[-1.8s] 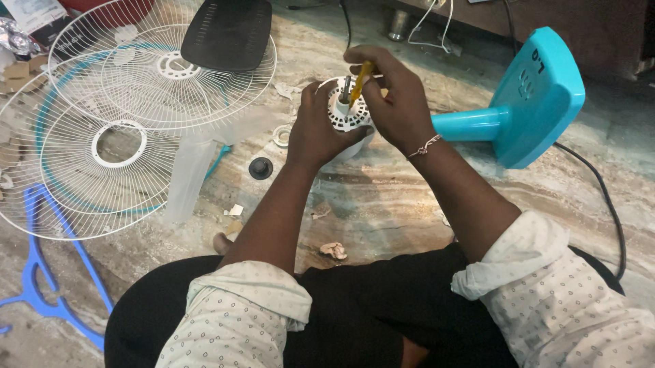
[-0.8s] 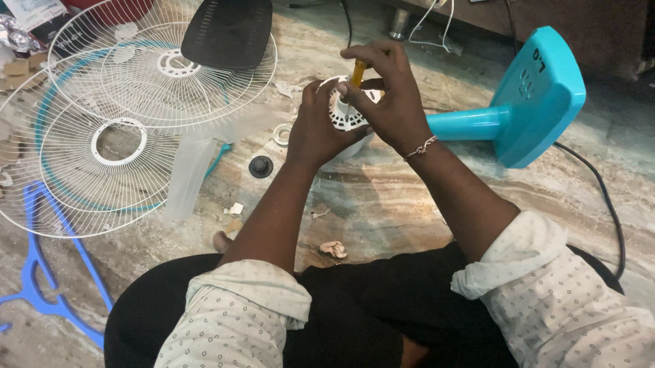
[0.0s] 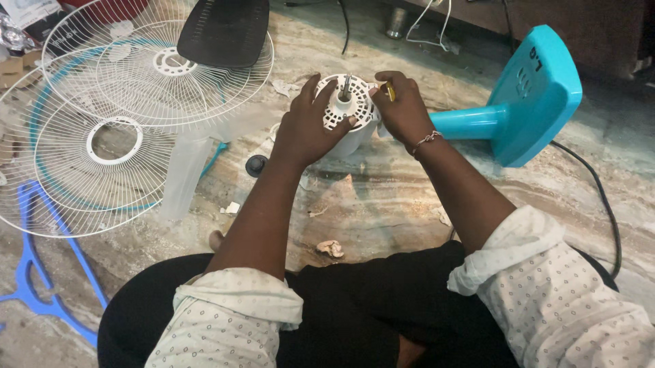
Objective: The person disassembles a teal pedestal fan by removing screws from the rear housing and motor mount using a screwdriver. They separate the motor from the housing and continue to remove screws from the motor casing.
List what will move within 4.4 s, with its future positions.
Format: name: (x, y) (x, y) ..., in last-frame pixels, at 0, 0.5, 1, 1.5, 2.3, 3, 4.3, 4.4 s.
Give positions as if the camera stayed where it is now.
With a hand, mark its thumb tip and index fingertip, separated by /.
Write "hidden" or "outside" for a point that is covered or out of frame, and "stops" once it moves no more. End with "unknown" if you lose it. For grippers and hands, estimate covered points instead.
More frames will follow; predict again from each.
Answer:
yellow-handled screwdriver: (390, 92) (385, 93) (385, 94) (384, 93) (382, 91) (383, 92) (372, 64) (370, 68)
teal fan with white motor housing: (346, 107) (345, 108) (347, 107) (345, 108) (339, 108) (340, 109) (363, 127) (362, 127)
left hand: (356, 123)/(334, 80) (341, 121)/(338, 110) (346, 118)/(340, 107) (344, 119)/(335, 115) (358, 189)/(350, 190) (319, 167)/(321, 162) (372, 164)/(335, 87) (372, 162)/(336, 88)
right hand: (376, 93)/(380, 75) (365, 96)/(371, 83) (365, 96)/(370, 81) (365, 96)/(370, 82) (364, 96)/(369, 83) (363, 97)/(369, 82) (375, 49)/(384, 28) (373, 51)/(382, 31)

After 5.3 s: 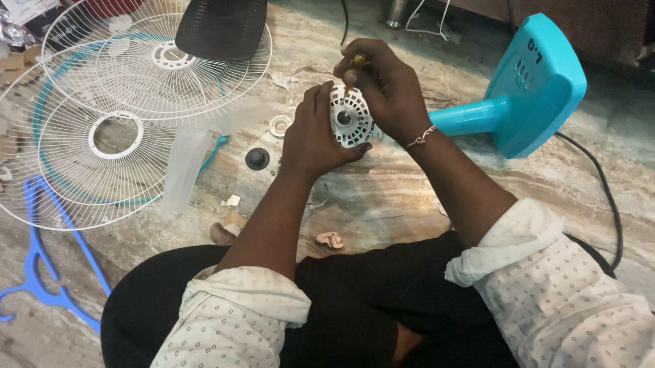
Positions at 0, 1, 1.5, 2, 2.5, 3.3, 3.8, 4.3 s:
right hand: (349, 75)/(348, 54) (344, 85)/(335, 61) (345, 82)/(344, 56) (348, 85)/(346, 59) (345, 85)/(347, 61) (336, 91)/(338, 61) (340, 95)/(324, 65) (342, 87)/(334, 56)

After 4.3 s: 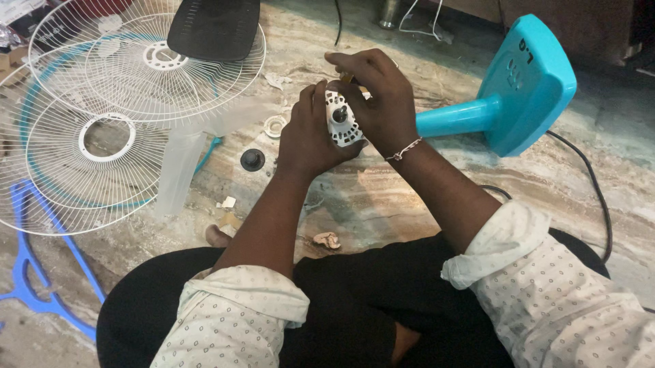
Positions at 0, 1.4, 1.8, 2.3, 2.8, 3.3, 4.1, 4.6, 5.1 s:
yellow-handled screwdriver: (345, 79) (342, 81) (343, 76) (355, 75) (353, 80) (367, 77) (360, 88) (353, 88) (360, 93)
teal fan with white motor housing: (343, 119) (339, 116) (340, 117) (346, 118) (346, 119) (354, 123) (352, 123) (351, 125) (358, 127)
left hand: (360, 148)/(323, 83) (357, 145)/(318, 80) (361, 147)/(319, 82) (362, 149)/(323, 83) (361, 150)/(323, 85) (366, 155)/(330, 86) (365, 154)/(327, 89) (365, 156)/(332, 88) (366, 160)/(338, 90)
right hand: (338, 87)/(331, 56) (335, 95)/(323, 63) (346, 88)/(337, 53) (344, 83)/(346, 59) (349, 87)/(337, 49) (356, 80)/(360, 41) (357, 93)/(358, 56) (355, 100)/(337, 64) (356, 91)/(352, 59)

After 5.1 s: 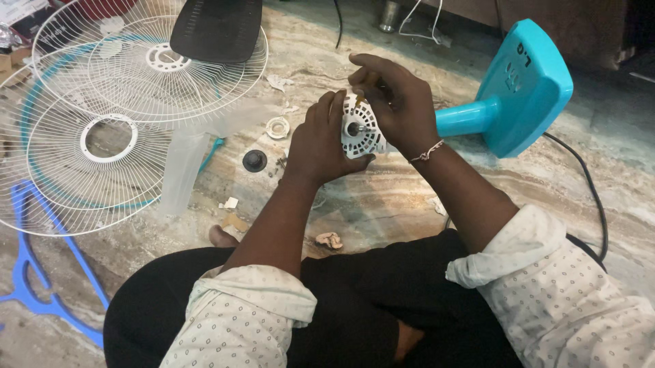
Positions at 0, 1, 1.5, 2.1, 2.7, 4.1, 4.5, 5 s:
yellow-handled screwdriver: (362, 94) (367, 85) (375, 89) (368, 90) (366, 100) (366, 88) (372, 91) (381, 118)
teal fan with white motor housing: (359, 128) (351, 119) (363, 127) (351, 122) (350, 121) (367, 142) (374, 136) (372, 123)
left hand: (367, 161)/(339, 90) (368, 150)/(325, 85) (372, 159)/(342, 90) (368, 151)/(328, 87) (368, 151)/(329, 87) (377, 165)/(354, 92) (378, 164)/(359, 101) (381, 155)/(351, 89)
right hand: (358, 92)/(354, 59) (372, 92)/(365, 60) (364, 91)/(369, 59) (362, 95)/(362, 71) (354, 100)/(362, 80) (350, 90)/(356, 72) (348, 103)/(363, 83) (383, 123)/(397, 129)

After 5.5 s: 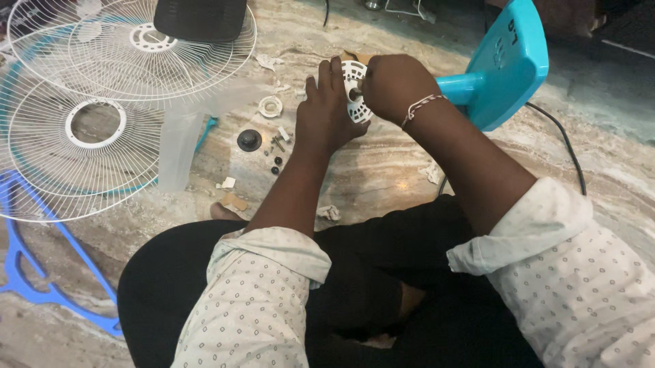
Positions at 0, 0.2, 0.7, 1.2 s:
yellow-handled screwdriver: (361, 90) (365, 77) (358, 83) (365, 79)
right hand: (360, 86)/(377, 84) (365, 78)/(378, 80) (365, 87)/(385, 89) (375, 83)/(379, 86)

